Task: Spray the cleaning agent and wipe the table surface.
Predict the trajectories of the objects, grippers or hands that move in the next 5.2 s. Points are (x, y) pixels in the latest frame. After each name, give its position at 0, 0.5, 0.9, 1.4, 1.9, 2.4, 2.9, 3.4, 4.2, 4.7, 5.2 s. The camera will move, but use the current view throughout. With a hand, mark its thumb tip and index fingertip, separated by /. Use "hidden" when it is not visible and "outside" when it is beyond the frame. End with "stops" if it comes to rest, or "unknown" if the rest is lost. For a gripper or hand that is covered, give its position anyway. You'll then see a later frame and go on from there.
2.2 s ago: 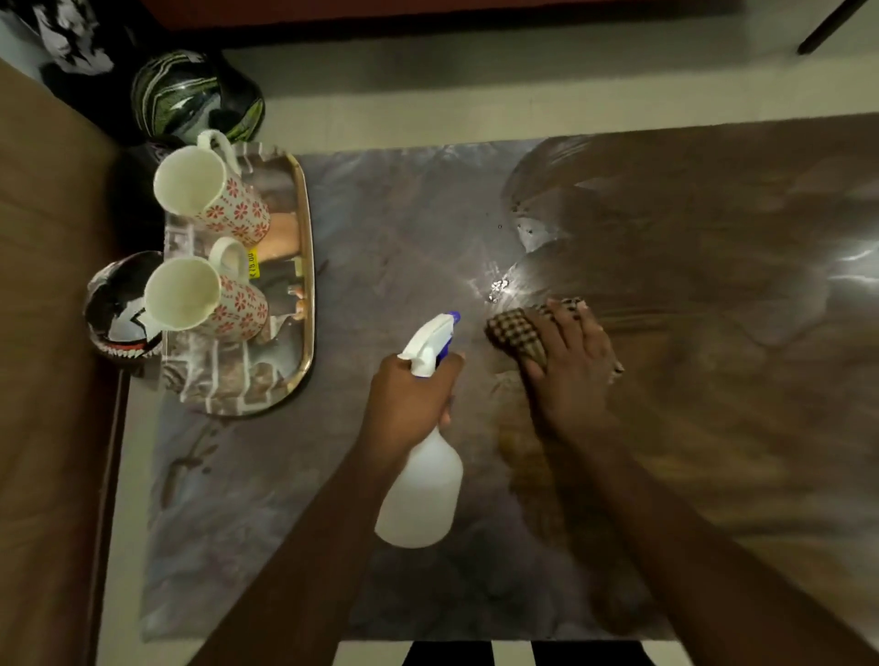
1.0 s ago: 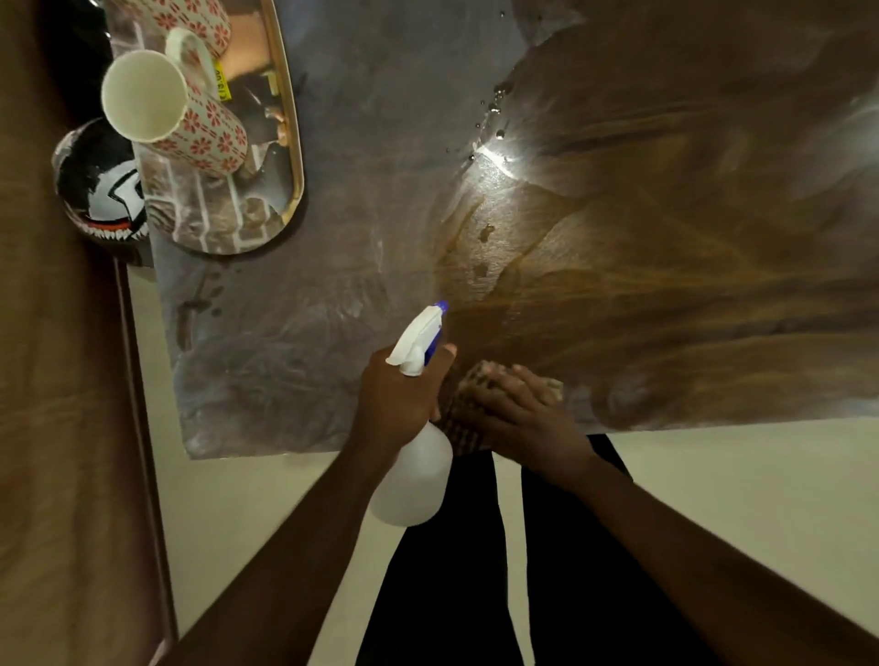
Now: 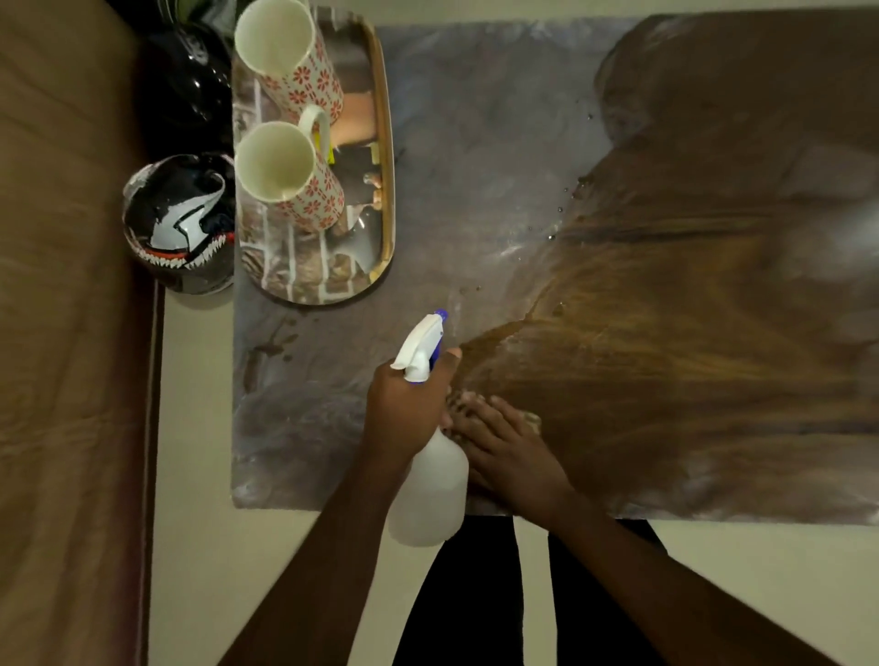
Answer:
white spray bottle with blue nozzle: (429, 460) (405, 368) (440, 297) (451, 211) (463, 126) (441, 137) (465, 139) (465, 196) (364, 456) (264, 515) (200, 561)
checkered cloth: (486, 426) (469, 339) (485, 261) (495, 181) (497, 115) (457, 71) (588, 19) (553, 146) (451, 356) (375, 406) (331, 426)
left hand: (458, 344)/(452, 341) (428, 257)/(422, 232) (465, 190)/(465, 192) (470, 116)/(471, 132) (504, 13)/(507, 34) (452, 32)/(453, 38) (478, 40)/(481, 51) (485, 100)/(489, 111) (392, 354)/(389, 356) (273, 411)/(263, 373) (221, 449)/(209, 449)
right hand: (463, 459)/(445, 424) (452, 364)/(430, 328) (447, 273)/(441, 233) (469, 202)/(460, 157) (459, 123)/(459, 95) (439, 94)/(433, 54) (574, 14)/outside (549, 155)/(554, 118) (436, 387)/(421, 346) (370, 438)/(343, 402) (318, 458)/(288, 429)

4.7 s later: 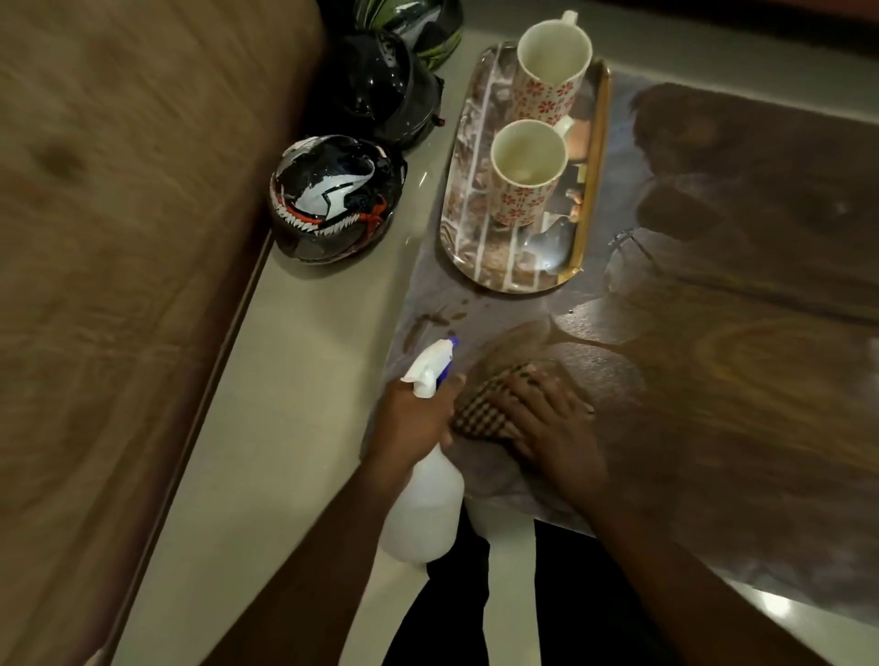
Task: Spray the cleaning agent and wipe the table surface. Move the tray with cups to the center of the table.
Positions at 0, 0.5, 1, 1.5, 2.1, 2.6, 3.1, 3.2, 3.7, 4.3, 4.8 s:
white spray bottle with blue nozzle: (429, 474) (372, 500) (374, 487) (385, 523) (430, 435) (496, 355) (444, 365) stops
checkered cloth: (505, 405) (453, 416) (443, 423) (489, 469) (480, 469) (534, 441) (518, 400) (524, 410) (549, 404) stops
patterned serving tray: (526, 172) (526, 172) (526, 172) (526, 172) (526, 172) (526, 172) (526, 172) (526, 172) (523, 180) (557, 200) (650, 258)
left hand: (457, 376)/(449, 339) (406, 397)/(403, 393) (402, 376)/(395, 383) (408, 412)/(398, 421) (456, 333)/(454, 348) (520, 328)/(498, 298) (498, 391)/(413, 340) (444, 411)/(400, 323) (462, 220)/(456, 202) (488, 248)/(485, 238) (568, 302)/(572, 300)
right hand: (507, 433)/(493, 391) (449, 439)/(432, 402) (441, 439)/(421, 404) (488, 486)/(473, 449) (462, 490)/(446, 461) (538, 472)/(525, 420) (509, 423)/(512, 385) (530, 396)/(529, 362) (582, 238)/(594, 218) (620, 258)/(623, 243) (711, 333)/(719, 316)

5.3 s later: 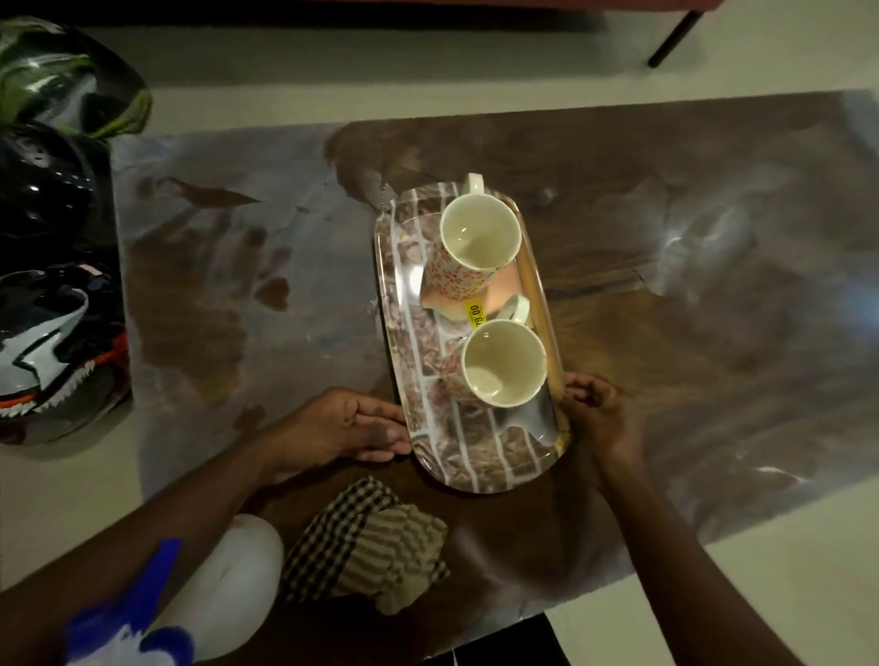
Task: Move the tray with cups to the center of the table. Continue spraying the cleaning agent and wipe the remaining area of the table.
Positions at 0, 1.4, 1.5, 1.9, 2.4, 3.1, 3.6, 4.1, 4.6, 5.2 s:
white spray bottle with blue nozzle: (199, 604) (199, 604) (199, 604) (199, 604) (199, 604) (181, 547) (200, 523) (141, 519) (89, 496) (122, 372)
checkered cloth: (368, 547) (368, 547) (368, 547) (368, 547) (332, 567) (348, 534) (327, 447) (287, 370) (301, 396) (316, 263)
patterned serving tray: (470, 338) (509, 349) stops
left hand: (403, 438)/(412, 420) (336, 426)/(350, 405) (311, 426)/(325, 407) (136, 487)/(171, 465) outside/(108, 587) (197, 480)/(160, 473) (237, 374)/(242, 370) (196, 368)/(203, 359) (140, 348)/(129, 398) (173, 227)/(160, 229)
right hand: (555, 400)/(556, 383) (534, 467)/(537, 429) (484, 483)/(489, 445) (253, 582)/(242, 541) (311, 569)/(311, 509) (356, 584)/(324, 513) (322, 479)/(319, 416) (268, 392)/(289, 345) (288, 415)/(273, 375) (294, 276)/(320, 251)

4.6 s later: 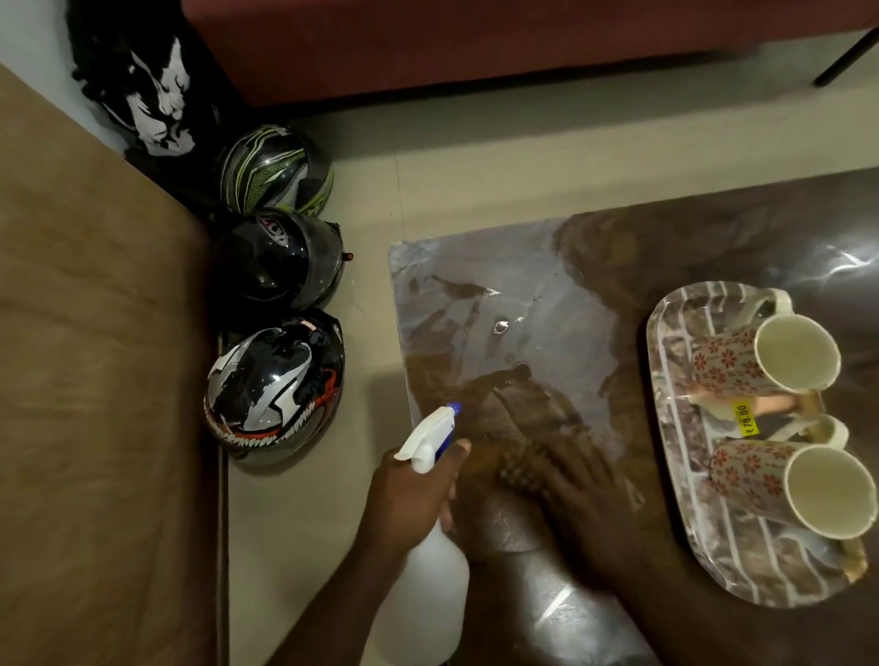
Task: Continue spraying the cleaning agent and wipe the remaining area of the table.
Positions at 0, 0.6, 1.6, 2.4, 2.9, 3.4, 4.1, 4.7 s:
white spray bottle with blue nozzle: (426, 556) (451, 459) (410, 380) (422, 368) (470, 409) (474, 520) (518, 622) (503, 581)
checkered cloth: (556, 474) (557, 348) (517, 243) (494, 345) (540, 420) (542, 436) (585, 606) outside
left hand: (467, 440)/(457, 479) (498, 343)/(490, 346) (443, 272)/(439, 304) (447, 259)/(442, 264) (509, 310)/(504, 330) (517, 424)/(512, 416) (550, 525)/(558, 543) (575, 595)/(518, 544)
right hand: (543, 490)/(526, 450) (538, 361)/(552, 335) (507, 256)/(514, 232) (494, 370)/(488, 332) (539, 453)/(535, 409) (521, 464)/(517, 423) (567, 661)/(537, 622) outside

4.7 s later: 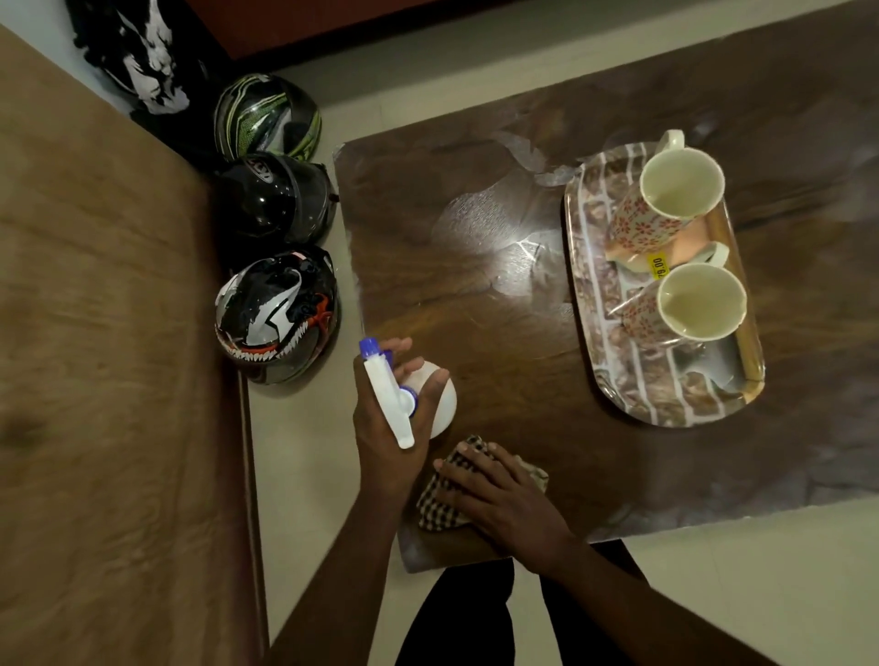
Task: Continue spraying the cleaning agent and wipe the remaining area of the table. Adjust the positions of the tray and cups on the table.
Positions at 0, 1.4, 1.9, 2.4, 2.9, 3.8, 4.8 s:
white spray bottle with blue nozzle: (416, 398) (370, 418) stops
patterned serving tray: (663, 284) (650, 290) (698, 277) (792, 252) (809, 242) (848, 239) outside
white mug with red flowers: (670, 194) (670, 194) (670, 194) (670, 194) (670, 194) (670, 194) (853, 210)
white mug with red flowers: (688, 303) (688, 303) (688, 303) (688, 303) (688, 303) (688, 303) outside
left hand: (444, 374)/(404, 345) (586, 312)/(582, 301) (649, 314)/(656, 315) (801, 300)/(814, 312) (668, 206)/(659, 202) (707, 263)/(688, 271) outside
right hand: (465, 516)/(439, 489) (764, 352)/(760, 341) (840, 311)/(856, 297) outside outside outside outside

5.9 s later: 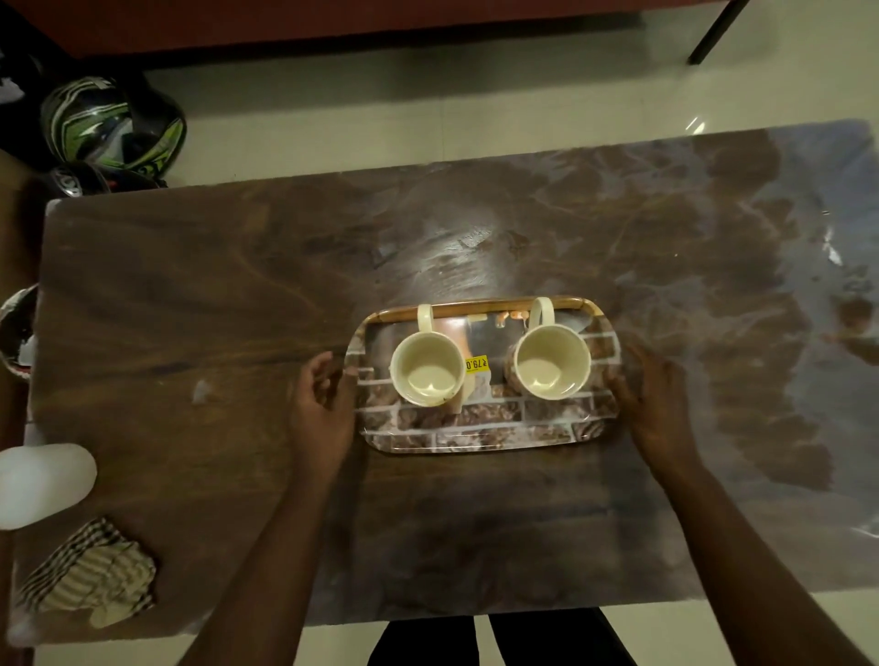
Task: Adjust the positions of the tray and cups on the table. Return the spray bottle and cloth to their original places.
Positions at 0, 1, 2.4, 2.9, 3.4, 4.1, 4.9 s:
white spray bottle with blue nozzle: (37, 485) (37, 485) (37, 485) (37, 485) (41, 462) (48, 458) (603, 321)
checkered cloth: (91, 573) (91, 573) (91, 573) (80, 577) (116, 569) (120, 541) (631, 437)
white mug with red flowers: (429, 368) (429, 368) (417, 376) (405, 380) stops
left hand: (348, 371)/(331, 354) (372, 364)/(354, 342) (366, 416)/(323, 361) (66, 554)/(58, 540) outside outside (752, 301)/(637, 262)
right hand: (611, 365)/(623, 344) (592, 352)/(601, 318) (374, 437)/(371, 375) (57, 526)/(47, 474) (48, 610)/(86, 556) (101, 581)/(46, 557) (663, 510)/(665, 450)

